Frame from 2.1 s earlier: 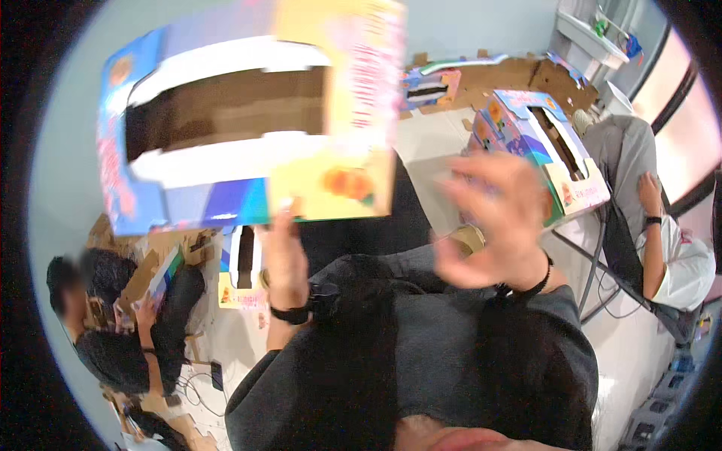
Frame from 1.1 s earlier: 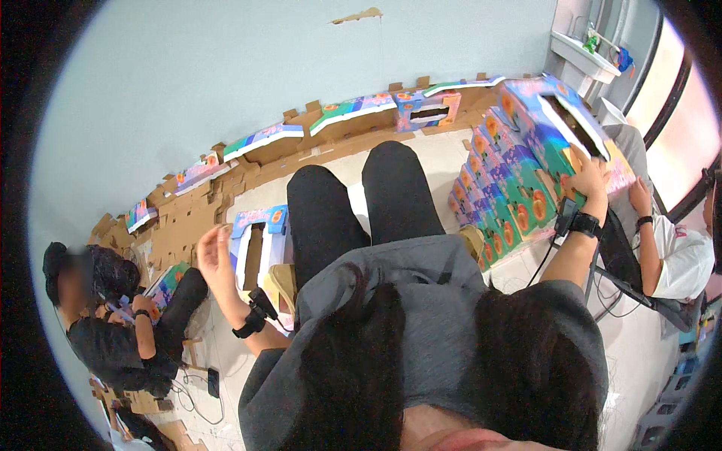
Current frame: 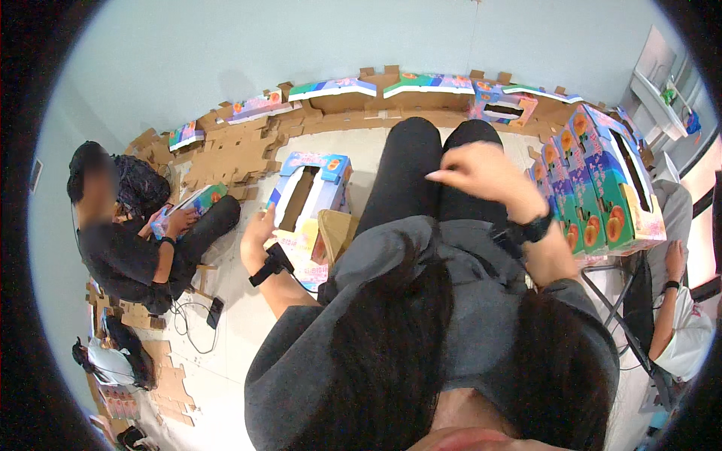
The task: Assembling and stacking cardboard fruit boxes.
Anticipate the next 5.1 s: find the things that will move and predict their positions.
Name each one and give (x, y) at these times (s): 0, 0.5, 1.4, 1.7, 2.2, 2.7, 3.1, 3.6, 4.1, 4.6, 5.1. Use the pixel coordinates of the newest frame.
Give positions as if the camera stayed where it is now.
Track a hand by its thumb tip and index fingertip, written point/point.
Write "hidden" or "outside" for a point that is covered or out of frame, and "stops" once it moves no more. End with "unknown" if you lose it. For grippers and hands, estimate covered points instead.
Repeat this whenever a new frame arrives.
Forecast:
colorful cardboard peach box: (305, 203) (303, 201) (303, 207) (305, 206) (304, 205) (299, 203) (280, 171) (279, 112) (285, 103) (286, 104) (301, 77)
left hand: (273, 203)/(269, 220) (315, 234)/(295, 218) (310, 240)/(298, 231) (309, 242)/(298, 231) (309, 243)/(297, 231) (321, 230)/(295, 225) (305, 208)/(275, 203) (296, 183)/(256, 177) (308, 182)/(264, 174) (310, 181)/(261, 170) (311, 188)/(262, 166)
right hand: (439, 175)/(455, 168) (396, 228)/(418, 232) (406, 248)/(425, 241) (405, 246)/(424, 240) (404, 246)/(425, 237) (411, 242)/(427, 238) (408, 239)/(428, 236) (410, 237)/(430, 235) (409, 243)/(423, 243) (413, 241)/(426, 242) (414, 240)/(422, 241)

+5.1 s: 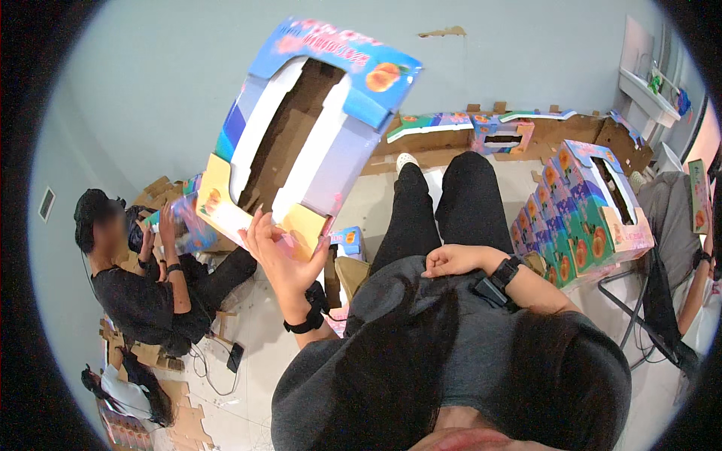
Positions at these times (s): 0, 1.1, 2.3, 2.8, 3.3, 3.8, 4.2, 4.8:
colorful cardboard peach box: (305, 138) (493, 167) (486, 166) (617, 149) (615, 177) (591, 133) (525, 132) (524, 136)
left hand: (323, 236)/(276, 218) (463, 220)/(455, 200) (449, 224)/(440, 204) (236, 237)/(236, 236) (268, 223)/(265, 223) (292, 215)/(282, 209) (418, 247)/(359, 165) (469, 236)/(419, 172)
right hand: (426, 279)/(434, 279) (495, 231)/(508, 194) (502, 233)/(488, 187) (602, 180)/(614, 146) (605, 186)/(617, 171) (590, 192)/(594, 146) (578, 152)/(545, 150) (500, 220)/(551, 136)

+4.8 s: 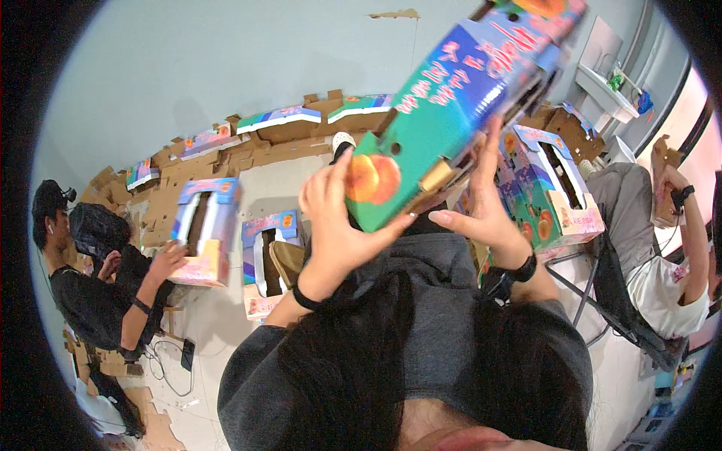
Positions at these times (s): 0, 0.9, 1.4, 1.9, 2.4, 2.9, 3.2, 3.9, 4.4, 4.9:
colorful cardboard peach box: (463, 113) (585, 138) (566, 160) (567, 174) stops
colorful cardboard peach box: (205, 229) (205, 229) (205, 229) (205, 229) (205, 229) (205, 229) (260, 241) (223, 221) (234, 121) (393, 134)
left hand: (403, 219)/(350, 152) (210, 203)/(202, 197) (170, 231)/(172, 235) (210, 214)/(206, 220) (218, 210)/(214, 217) (230, 216)/(226, 220) (277, 245)/(261, 232) (252, 236)/(219, 240) (286, 208)/(208, 186) (372, 229)/(350, 180)
right hand: (436, 203)/(496, 118) (575, 179)/(584, 138) (561, 176)/(563, 150) (457, 225)/(467, 226) (421, 266)/(432, 265) (416, 264)/(427, 262) (418, 264)/(427, 265) (415, 260)/(429, 269) (417, 258)/(424, 267) (548, 189)/(545, 198)

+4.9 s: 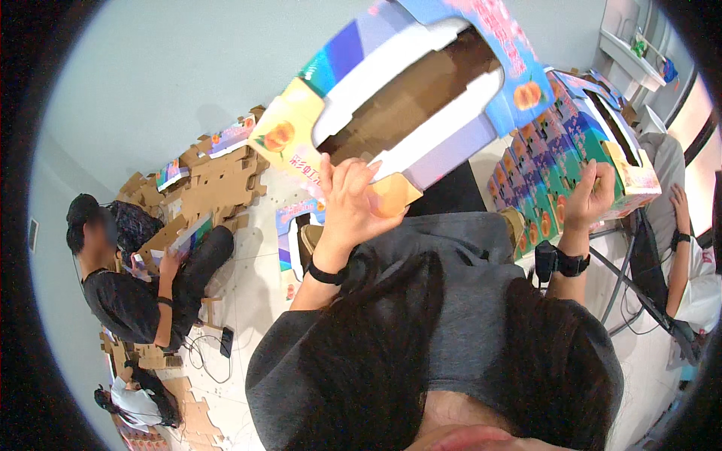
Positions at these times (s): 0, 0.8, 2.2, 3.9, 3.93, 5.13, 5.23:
colorful cardboard peach box: (400, 104) (433, 133) (441, 152) (437, 158) (435, 160) (445, 160) (445, 162)
left hand: (402, 207)/(373, 158) (439, 193)/(413, 147) (418, 237)/(391, 168) (397, 200)/(380, 132) (396, 201)/(379, 132) (372, 183)/(355, 117) (371, 182)/(354, 117)
right hand: (581, 159)/(579, 169) (462, 166)/(476, 152) (464, 188)/(486, 195) (495, 156)/(500, 100) (502, 162)/(500, 101) (500, 206)/(468, 175) (493, 197)/(463, 171)

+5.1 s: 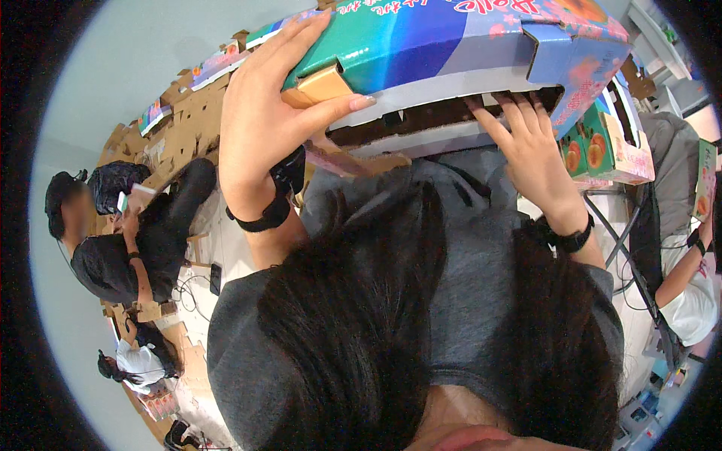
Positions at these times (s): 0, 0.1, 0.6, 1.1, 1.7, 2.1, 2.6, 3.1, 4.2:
colorful cardboard peach box: (451, 79) (452, 82) (444, 89) (448, 90) (431, 83) (429, 84) (430, 84) (437, 89) (430, 87)
left hand: (356, 100)/(335, 18) (354, 99)/(333, 19) (353, 97)/(326, 18) (360, 106)/(335, 21) (341, 71)/(308, 15) (338, 64)/(305, 9) (345, 69)/(307, 13) (351, 86)/(315, 15) (340, 86)/(302, 18)
right hand: (512, 143)/(479, 101) (505, 130)/(472, 96) (504, 127)/(464, 97) (498, 133)/(467, 101) (410, 157)/(378, 106) (407, 151)/(378, 110) (401, 154)/(394, 118) (398, 153)/(399, 122) (467, 148)/(437, 93)

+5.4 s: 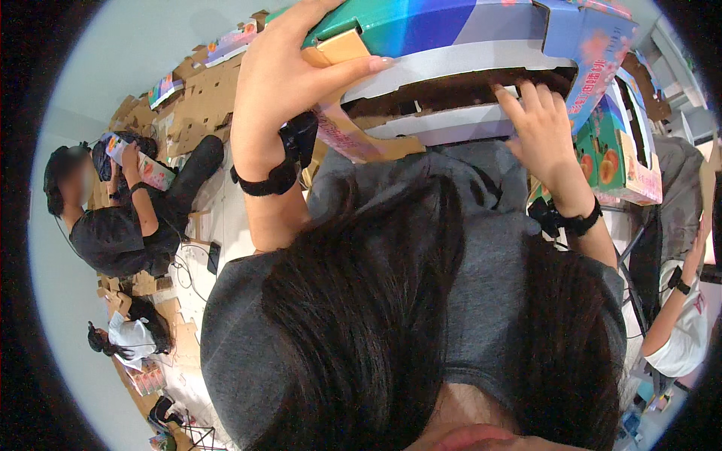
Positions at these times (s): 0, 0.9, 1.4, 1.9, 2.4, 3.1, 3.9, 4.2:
colorful cardboard peach box: (457, 73) (444, 65) (451, 63) (464, 47) (462, 50) (467, 50) (469, 54) (457, 44)
left hand: (382, 64)/outside (358, 36)/outside (361, 44)/outside (346, 91)/(309, 12) (349, 101)/(315, 14) (348, 103)/(312, 17) (359, 107)/(325, 17) (363, 95)/(324, 12)
right hand: (514, 122)/(499, 85) (421, 133)/(411, 100) (418, 151)/(407, 98) (497, 106)/(463, 95) (571, 42)/(529, 5) (563, 59)/(528, 19) (560, 66)/(537, 33) (536, 54)/(493, 35)

